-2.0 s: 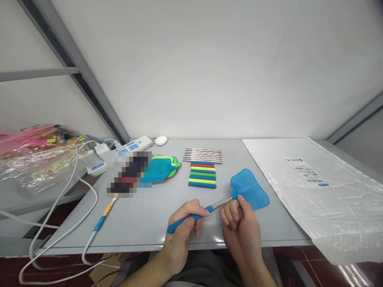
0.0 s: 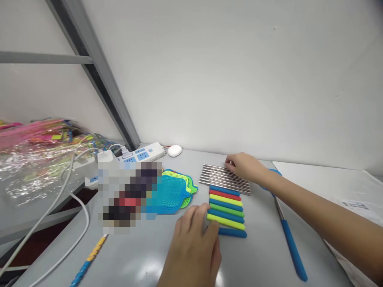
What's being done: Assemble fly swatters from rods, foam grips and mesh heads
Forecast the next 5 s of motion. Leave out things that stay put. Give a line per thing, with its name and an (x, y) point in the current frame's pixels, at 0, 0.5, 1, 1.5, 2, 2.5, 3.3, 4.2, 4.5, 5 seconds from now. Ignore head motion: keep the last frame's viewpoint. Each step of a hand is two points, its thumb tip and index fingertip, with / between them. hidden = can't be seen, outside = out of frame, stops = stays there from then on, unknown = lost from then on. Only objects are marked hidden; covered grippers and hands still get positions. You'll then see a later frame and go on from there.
blue foam grip: (227, 232) (227, 243) (227, 258) (227, 278) (227, 283) (228, 280) (230, 272) (230, 268) (259, 273) outside
telescopic metal rod: (224, 167) (225, 166) (239, 152) hidden (291, 261) (250, 257) (250, 257) (243, 254) (322, 252) (330, 275)
right hand: (228, 164)/(228, 167) (225, 165)/(226, 169) (239, 157)/(241, 159) unknown

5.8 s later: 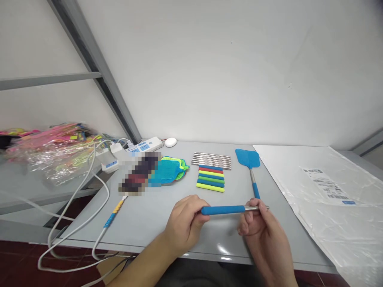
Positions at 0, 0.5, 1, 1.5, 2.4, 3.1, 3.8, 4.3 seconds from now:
blue foam grip: (223, 210) (226, 218) (223, 222) (218, 223) (134, 212) (133, 224) stops
telescopic metal rod: (254, 208) (257, 212) (255, 213) (251, 215) (133, 181) (114, 197) (123, 192) (120, 193)
blue mesh swatter head: (167, 171) (167, 171) (167, 171) (167, 171) (167, 171) (167, 171) (162, 177) (161, 177)
left hand: (207, 217)/(210, 213) (212, 227)/(204, 234) (208, 229)/(201, 240) (217, 223)/(207, 233) (130, 195)/(147, 207) (122, 197)/(135, 210) (132, 194)/(141, 197) (127, 194)/(134, 206)
right hand: (262, 202)/(252, 204) (263, 204)/(256, 208) (261, 205)/(252, 209) (257, 210)/(246, 211) (166, 190)/(163, 181) (171, 185)/(171, 189) (162, 189)/(165, 182) (161, 189)/(165, 185)

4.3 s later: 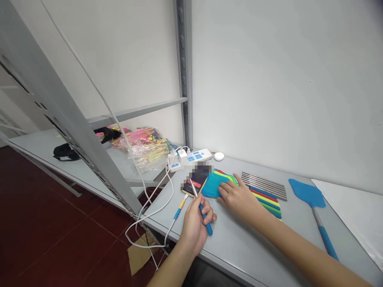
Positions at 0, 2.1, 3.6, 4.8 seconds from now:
blue foam grip: (206, 220) (256, 220) (297, 265) (293, 262)
telescopic metal rod: (194, 190) (260, 205) (319, 259) (321, 259)
blue mesh swatter head: (215, 185) (328, 236) outside (377, 252)
left hand: (200, 192)/(204, 204) (267, 216)/(264, 228) (320, 274)/(330, 255) (324, 268)/(337, 262)
right hand: (219, 196)/(221, 194) (332, 210)/(318, 207) outside (371, 261)/outside

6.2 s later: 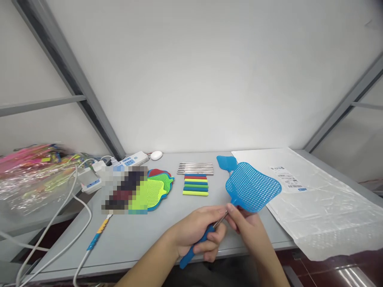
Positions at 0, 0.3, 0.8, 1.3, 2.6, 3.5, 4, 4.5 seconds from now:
blue foam grip: (196, 247) (198, 255) (192, 263) (186, 276) (177, 276) stops
telescopic metal rod: (220, 220) (223, 220) (213, 233) (213, 233) (233, 207) (246, 205) (242, 204) (245, 199)
blue mesh swatter head: (253, 187) (249, 191) (244, 192) (240, 194) (269, 170) (299, 157) (293, 155) (294, 145)
left hand: (226, 209)/(234, 228) (225, 214)/(228, 232) (217, 218)/(227, 240) (219, 220)/(219, 240) (219, 227)/(214, 249) (223, 228)/(215, 252) (221, 226)/(216, 249) (224, 226)/(216, 247)
right hand: (228, 203)/(236, 221) (228, 204)/(229, 226) (222, 207)/(227, 223) (221, 210)/(222, 221) (230, 199)/(233, 216) (263, 178)/(267, 198) (235, 202)/(224, 220) (240, 194)/(234, 213)

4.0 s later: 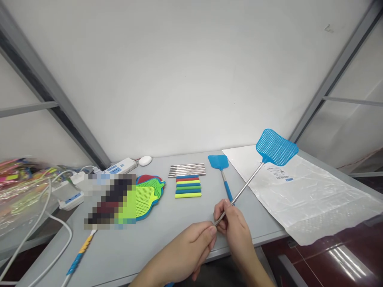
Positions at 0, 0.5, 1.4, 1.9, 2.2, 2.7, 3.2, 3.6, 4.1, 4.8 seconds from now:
blue foam grip: (170, 284) (168, 285) (165, 286) (169, 258) (171, 246) (173, 229) (156, 206) (137, 208) (134, 213) (131, 219)
telescopic metal rod: (233, 201) (236, 195) (243, 193) (252, 187) (251, 187) (262, 185) (245, 188) (228, 197) (227, 198) (225, 200)
blue mesh swatter head: (276, 147) (276, 138) (295, 134) (318, 128) (312, 128) (346, 130) (352, 168) (323, 184) (324, 186) (318, 184)
left hand: (214, 226)/(211, 250) (217, 225)/(210, 248) (217, 227)/(207, 252) (210, 228)/(199, 250) (211, 230)/(199, 250) (188, 224)/(182, 235) (161, 204)/(162, 202) (142, 207)/(140, 206) unknown
right hand: (227, 200)/(217, 219) (231, 191)/(227, 211) (234, 195)/(229, 212) (252, 182)/(245, 192) (235, 198)/(230, 210) (265, 177)/(258, 184) (248, 182)/(243, 185) (235, 191)/(227, 195) stops

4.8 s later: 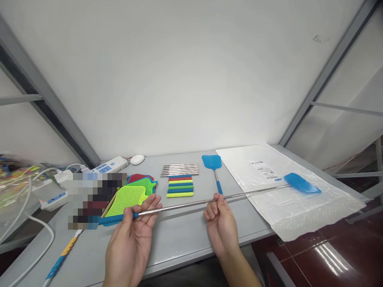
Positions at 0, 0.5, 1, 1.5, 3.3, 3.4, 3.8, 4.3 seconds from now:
blue foam grip: (118, 219) (64, 229) (23, 239) outside hidden (147, 251) (157, 229) (148, 233)
telescopic metal rod: (215, 200) (203, 201) (188, 205) (177, 210) (222, 193) (222, 191) (223, 188) (224, 195)
blue mesh swatter head: (302, 184) (294, 185) (292, 186) (290, 189) (267, 155) (267, 155) (273, 156) (287, 165)
left hand: (131, 206)/(141, 210) (81, 220)/(102, 217) unknown
right hand: (223, 193)/(216, 196) (235, 191)/(229, 194) (243, 191)/(237, 193) (253, 190)/(247, 193) (201, 206)/(190, 218) (201, 204)/(191, 213) (199, 197)/(192, 203) (196, 201)/(190, 211)

